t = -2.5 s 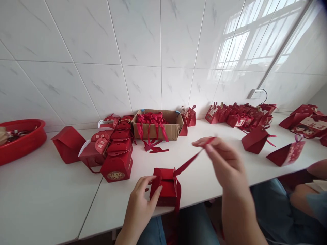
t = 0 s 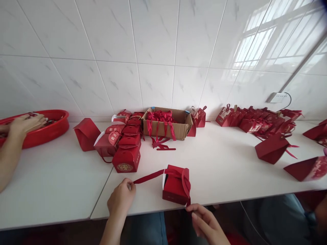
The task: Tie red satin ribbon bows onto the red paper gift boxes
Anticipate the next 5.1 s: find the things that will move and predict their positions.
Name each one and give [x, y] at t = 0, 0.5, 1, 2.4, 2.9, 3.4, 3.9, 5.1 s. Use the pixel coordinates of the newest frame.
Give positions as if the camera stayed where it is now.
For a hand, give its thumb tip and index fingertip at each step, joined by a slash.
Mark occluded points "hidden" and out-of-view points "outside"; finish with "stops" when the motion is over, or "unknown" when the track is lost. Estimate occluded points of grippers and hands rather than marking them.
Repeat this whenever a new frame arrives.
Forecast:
red satin ribbon: [171, 174] [170, 174] [176, 173] [184, 170] [187, 169] [189, 168] [190, 165] [181, 149]
right hand: [192, 211]/[185, 211] [192, 202]/[185, 200] [205, 189]/[202, 180] [215, 156]/[211, 154] [203, 145]/[198, 147] [197, 143]/[192, 147] [195, 140]/[192, 143] [194, 149]/[181, 148]

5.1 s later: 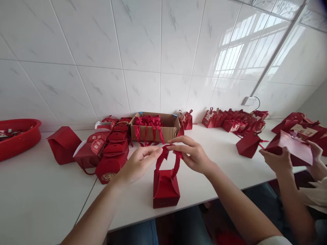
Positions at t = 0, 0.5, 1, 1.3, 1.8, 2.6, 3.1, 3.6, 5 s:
red satin ribbon: [168, 151] [167, 180] [168, 180] [167, 180] [166, 182] [168, 180] [170, 176] [167, 177] [168, 174]
left hand: [163, 150]/[169, 153] [119, 193]/[119, 186] [153, 182]/[153, 178] [159, 180]/[156, 173] [160, 182]/[152, 187] [157, 178]/[154, 173] [166, 176]/[169, 174] [158, 177]/[151, 188] [164, 181]/[163, 177]
right hand: [180, 150]/[167, 151] [209, 178]/[205, 182] [185, 173]/[182, 173] [177, 175]/[180, 182] [175, 177]/[185, 184] [184, 180]/[183, 183] [172, 177]/[168, 177] [171, 174]/[170, 179] [169, 174]/[173, 173]

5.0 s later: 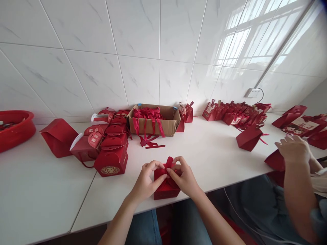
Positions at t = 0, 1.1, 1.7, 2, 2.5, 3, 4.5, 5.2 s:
red satin ribbon: [168, 168] [164, 169] [165, 180] [165, 185] [165, 184] [165, 185] [165, 187] [164, 189]
left hand: [164, 175]/[163, 171] [160, 167]/[161, 165] [158, 176]/[165, 176] [159, 176]/[165, 177] [157, 176]/[164, 178] [155, 174]/[162, 176] [163, 181]/[159, 181] [163, 176]/[156, 179]
right hand: [169, 168]/[172, 167] [166, 170]/[164, 178] [176, 175]/[175, 171] [169, 170]/[169, 166] [172, 172]/[166, 171] [173, 179]/[158, 181] [175, 183]/[165, 185] [177, 183]/[161, 185]

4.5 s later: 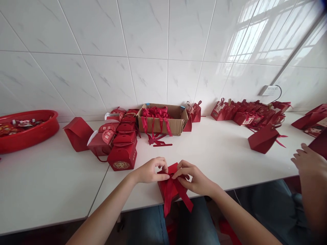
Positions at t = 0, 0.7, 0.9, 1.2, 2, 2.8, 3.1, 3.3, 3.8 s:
left hand: [170, 177]/[166, 177] [170, 173]/[164, 175] [168, 172]/[163, 173] [173, 172]/[165, 175] [176, 176]/[161, 176] [174, 174]/[172, 176] [175, 174]/[173, 177] [175, 174]/[172, 178] [175, 172]/[167, 175]
right hand: [181, 179]/[172, 180] [183, 180]/[168, 181] [184, 182]/[168, 183] [183, 182]/[169, 184] [177, 170]/[184, 172] [181, 166]/[184, 167] [181, 170]/[187, 176] [181, 169]/[188, 173] [186, 175]/[187, 168]

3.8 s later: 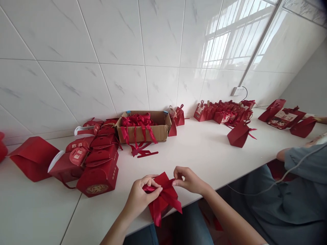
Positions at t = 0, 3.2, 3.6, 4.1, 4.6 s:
small square red gift box: [162, 195] [215, 121] stops
red satin ribbon: [163, 191] [219, 114] stops
tall red gift box with window: [35, 158] [91, 133] [156, 131] [159, 143] [178, 141]
left hand: [160, 188]/[152, 193] [95, 133]/[89, 130] [162, 139]/[165, 125] [146, 124]/[149, 120] [142, 132]/[144, 126]
right hand: [172, 189]/[174, 179] [180, 144]/[177, 139] [162, 122]/[164, 113] [163, 121]/[167, 122] [174, 118]/[177, 114]

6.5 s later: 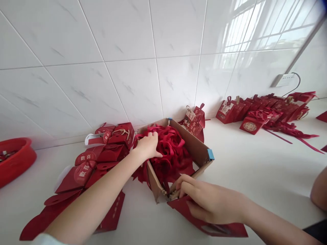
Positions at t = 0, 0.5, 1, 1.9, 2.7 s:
tall red gift box with window: [209, 218] [194, 214] [229, 217] hidden [240, 210]
cardboard box of red ribbons: [171, 157] [176, 161] [171, 168] hidden [170, 170]
left hand: [163, 157]/[160, 141] [188, 135]/[186, 134] [150, 178]/[153, 170] unknown
right hand: [192, 207]/[182, 208] [195, 216]/[185, 212] [216, 225]/[202, 227] unknown

